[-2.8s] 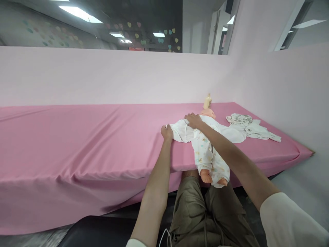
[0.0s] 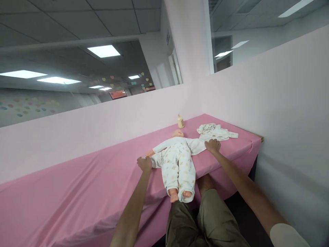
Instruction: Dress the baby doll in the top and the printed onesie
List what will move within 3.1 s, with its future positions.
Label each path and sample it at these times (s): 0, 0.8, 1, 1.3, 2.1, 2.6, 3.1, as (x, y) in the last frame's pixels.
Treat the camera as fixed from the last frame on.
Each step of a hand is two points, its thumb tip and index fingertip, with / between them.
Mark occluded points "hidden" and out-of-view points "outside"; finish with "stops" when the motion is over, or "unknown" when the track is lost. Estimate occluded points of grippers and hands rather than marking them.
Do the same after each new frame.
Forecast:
left hand: (147, 156)/(141, 157) (186, 144)/(187, 142) (185, 144)/(185, 142) (187, 143)/(186, 142) (193, 144)/(195, 141) (191, 144)/(192, 140) (198, 145)/(199, 143)
right hand: (207, 142)/(209, 143) (214, 140)/(213, 138) (220, 137)/(219, 136) (221, 137)/(220, 136) (208, 141)/(209, 141) (216, 139)/(216, 138) (201, 143)/(204, 143)

